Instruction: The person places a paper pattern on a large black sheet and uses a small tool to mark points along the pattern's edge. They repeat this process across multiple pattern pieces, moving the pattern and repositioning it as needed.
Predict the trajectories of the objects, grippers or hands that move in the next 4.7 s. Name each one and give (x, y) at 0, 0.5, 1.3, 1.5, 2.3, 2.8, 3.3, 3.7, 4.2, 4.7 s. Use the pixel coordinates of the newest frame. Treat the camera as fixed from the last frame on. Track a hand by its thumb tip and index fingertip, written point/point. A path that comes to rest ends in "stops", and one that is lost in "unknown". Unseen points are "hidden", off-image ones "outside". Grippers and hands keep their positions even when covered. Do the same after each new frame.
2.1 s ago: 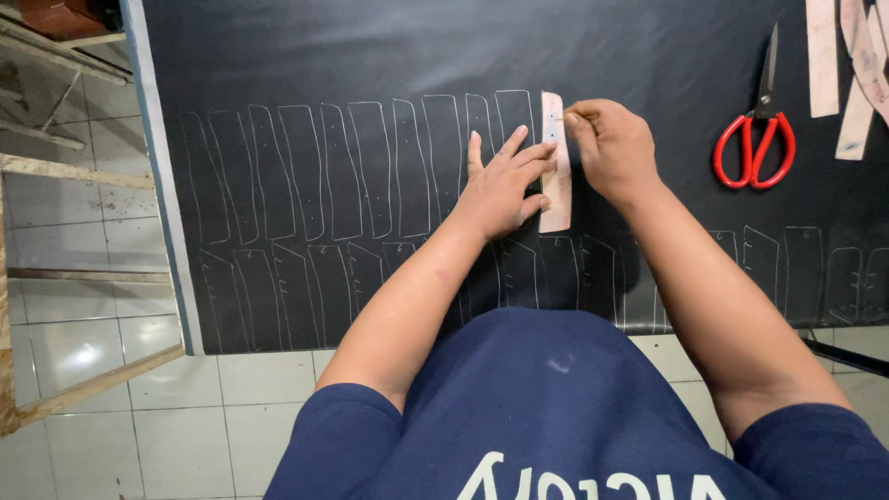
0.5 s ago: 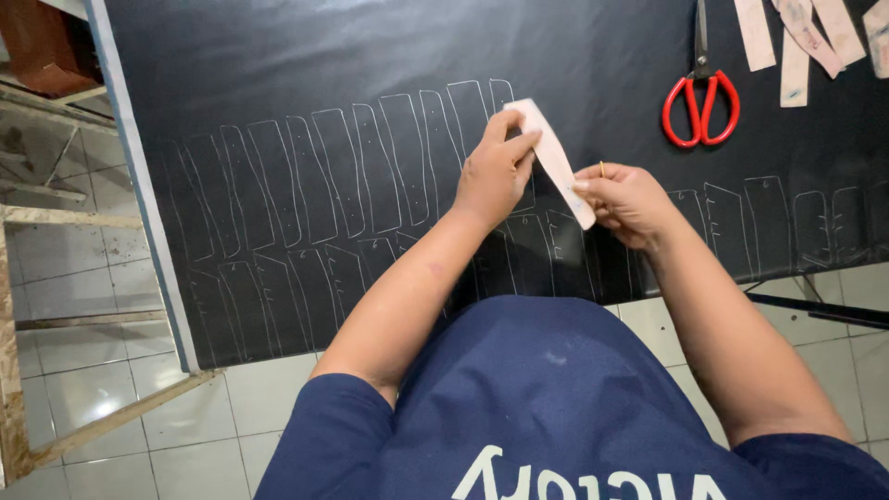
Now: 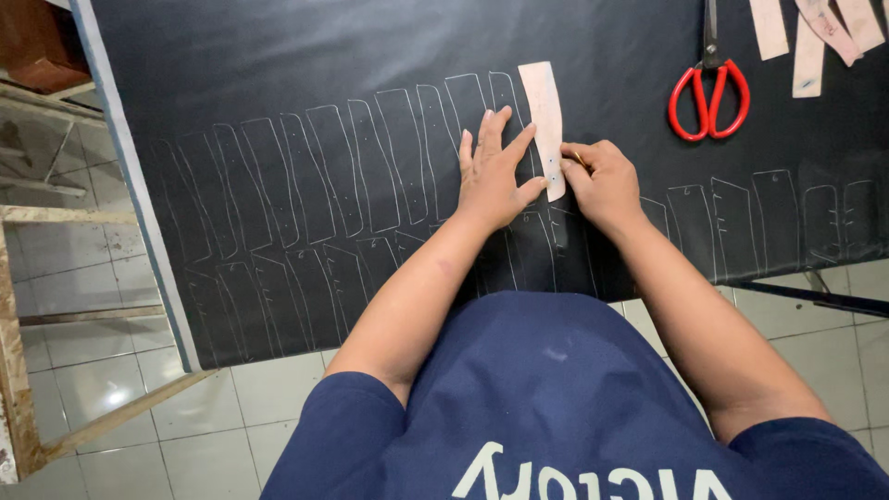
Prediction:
left hand: (542, 186)/(531, 126) (543, 182)/(532, 123) (546, 185)/(554, 160) (556, 183)/(548, 152) (556, 176)/(555, 164) (550, 176)/(553, 168) (550, 184)/(553, 157) (548, 182)/(554, 144) (528, 159)/(549, 150) (549, 174)/(549, 147)
right hand: (565, 163)/(563, 148) (565, 169)/(563, 146) (565, 157)/(562, 145) (572, 113)/(573, 106) (526, 52)/(531, 50) (562, 49)/(567, 49) (582, 183)/(584, 178) (564, 206)/(569, 200) (558, 175)/(563, 170) (574, 158)/(575, 154)

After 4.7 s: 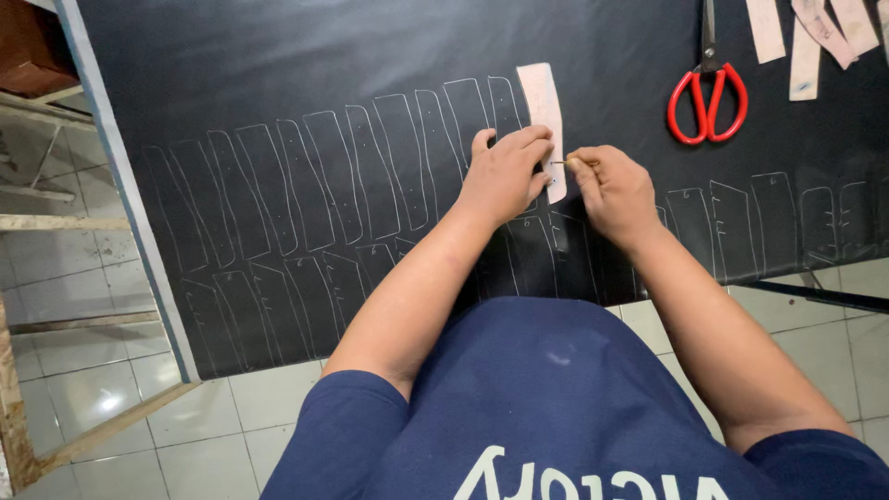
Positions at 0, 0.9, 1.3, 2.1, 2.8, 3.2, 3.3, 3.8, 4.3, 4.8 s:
pale pink tapered paper pattern with two holes: (546, 132) (534, 134) (533, 135) (576, 124) (579, 126) (573, 130) stops
red-handled scissors: (707, 74) (707, 74) (730, 59) (738, 57) stops
left hand: (547, 178)/(548, 150) (538, 186)/(535, 152) (537, 186)/(526, 140) (546, 180)/(529, 125) (567, 194)/(564, 141) (567, 198)/(561, 150) (566, 197)/(560, 150) (566, 199)/(561, 153) (563, 205)/(572, 175) (585, 189)/(567, 161)
right hand: (573, 162)/(574, 157) (634, 140)/(627, 134) (676, 127)/(700, 95) (586, 69)/(600, 52) (602, 182)/(600, 138) (599, 186)/(595, 144) (599, 186)/(595, 143) (598, 189)/(593, 146) (600, 157)/(591, 140) (569, 137)/(570, 136)

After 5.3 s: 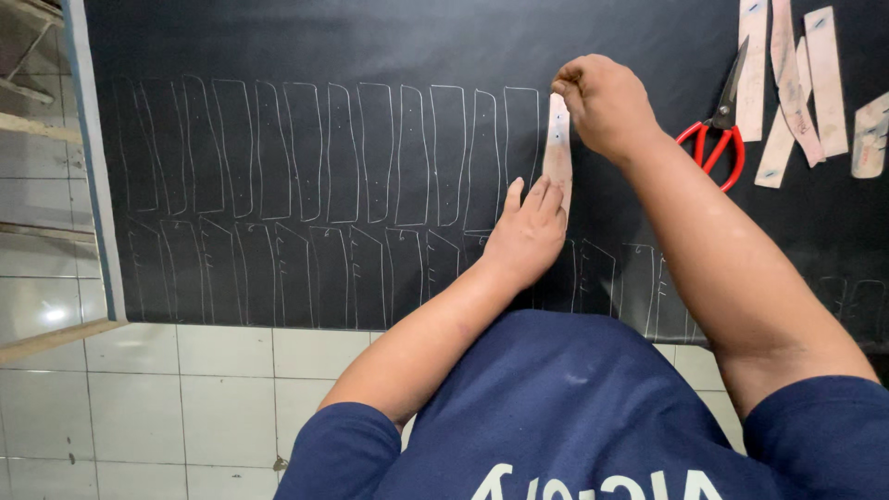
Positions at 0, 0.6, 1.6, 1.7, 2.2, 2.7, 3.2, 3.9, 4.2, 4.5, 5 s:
pale pink tapered paper pattern with two holes: (558, 162) (558, 162) (559, 165) (560, 164) (556, 165) (556, 165) (553, 164) (611, 194) (587, 164) stops
left hand: (557, 222)/(556, 200) (543, 217)/(558, 192) (541, 193)/(559, 163) (533, 178)/(558, 163) (545, 195)/(554, 162) (548, 191)/(557, 163) (542, 198)/(550, 162) (573, 179)/(580, 169) (576, 216)/(571, 150) (571, 217)/(573, 153) (567, 215)/(574, 151)
right hand: (560, 85)/(561, 83) (579, 164)/(584, 160) (553, 244)/(552, 236) (550, 241)/(551, 233) (588, 136)/(590, 134) (580, 122)/(579, 120) (609, 142)/(595, 146) (654, 186)/(623, 214) (599, 193)/(600, 190) (599, 198)/(598, 185) (595, 209)/(595, 186)

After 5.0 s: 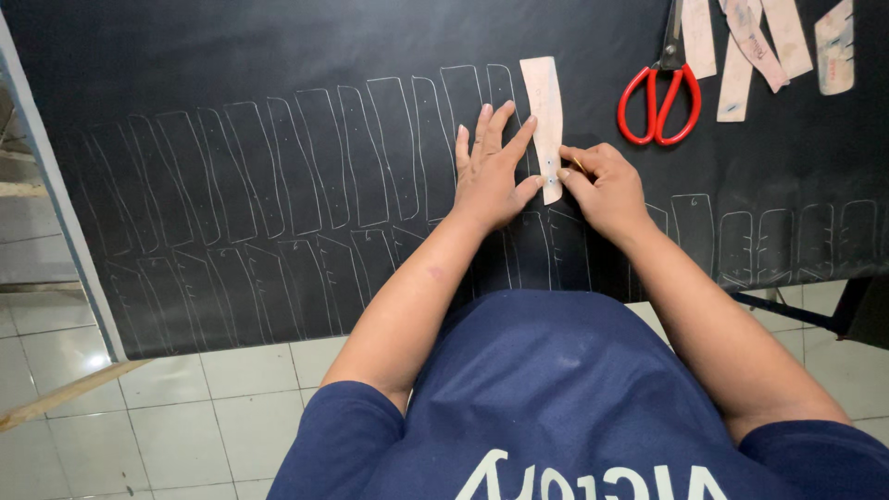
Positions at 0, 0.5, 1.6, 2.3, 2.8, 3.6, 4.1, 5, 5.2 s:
left hand: (539, 186)/(533, 120) (539, 181)/(530, 124) (560, 181)/(555, 165) (546, 177)/(552, 160) (549, 185)/(552, 139) (524, 145)/(541, 145) (540, 158)/(541, 146) (565, 173)/(542, 129) (563, 175)/(535, 117)
right hand: (565, 175)/(562, 151) (558, 181)/(561, 150) (534, 73)/(536, 70) (565, 65)/(570, 63) (575, 204)/(576, 196) (549, 161)/(549, 152) (566, 166)/(566, 161) (601, 140)/(599, 119) (619, 129)/(625, 90)

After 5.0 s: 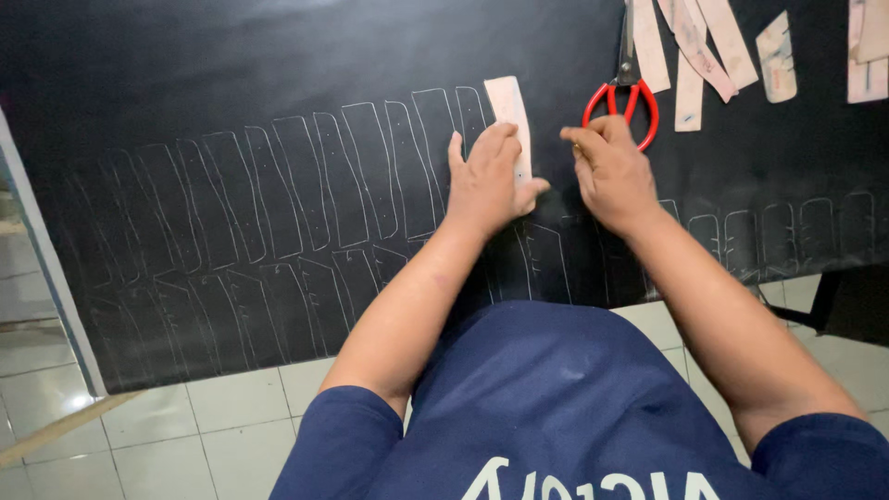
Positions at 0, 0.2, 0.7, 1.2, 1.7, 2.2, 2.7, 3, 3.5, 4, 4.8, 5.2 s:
pale pink tapered paper pattern with two holes: (514, 142) (511, 141) (498, 117) (550, 138) stops
red-handled scissors: (624, 86) (628, 79) (691, 11) stops
left hand: (540, 187)/(515, 146) (538, 188)/(508, 135) (482, 163)/(475, 157) (533, 171)/(526, 126) (536, 192)/(531, 152) (537, 196)/(533, 157) (537, 196)/(534, 157) (540, 196)/(534, 155) (536, 195)/(537, 175) (545, 203)/(543, 165) (560, 189)/(543, 153) (559, 193)/(553, 188)
right hand: (570, 154)/(568, 134) (588, 142)/(591, 106) (623, 111)/(620, 109) (570, 167)/(573, 168) (567, 167)/(563, 159) (570, 174)/(564, 164) (566, 183)/(565, 164) (571, 176)/(565, 163) (567, 112)/(569, 111) (566, 147)/(562, 135) (536, 131)/(540, 130) (535, 94)/(540, 89)

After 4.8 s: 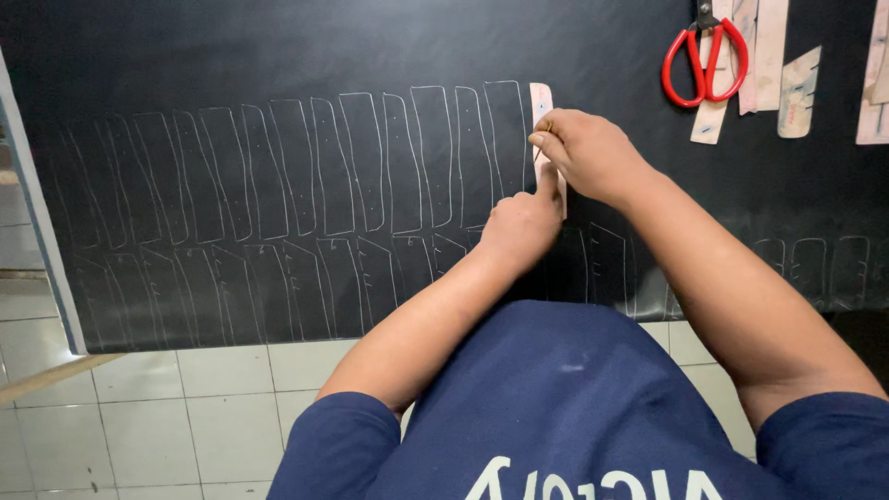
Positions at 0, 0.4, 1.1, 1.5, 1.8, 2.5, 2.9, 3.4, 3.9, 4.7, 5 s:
pale pink tapered paper pattern with two holes: (547, 153) (549, 151) (551, 152) (550, 153) (550, 154) (549, 154) (548, 153) (547, 152) (548, 149) (577, 140) (572, 140)
left hand: (556, 198)/(543, 160) (554, 203)/(549, 196) (545, 197)/(556, 172) (544, 205)/(552, 156) (542, 205)/(546, 144) (536, 181)/(546, 143) (535, 182)/(547, 143) (536, 177)/(546, 141) (548, 181)/(519, 157) (569, 202)/(557, 133) (569, 201)/(558, 137)
right hand: (535, 139)/(541, 137) (538, 100)/(545, 96) (576, 157)/(583, 150) (584, 224)/(587, 218) (556, 236)/(556, 228) (568, 135)/(571, 136) (559, 110)/(559, 105) (558, 133)/(559, 127) (593, 185)/(573, 188) (586, 176)/(594, 165) (591, 178)/(591, 165)

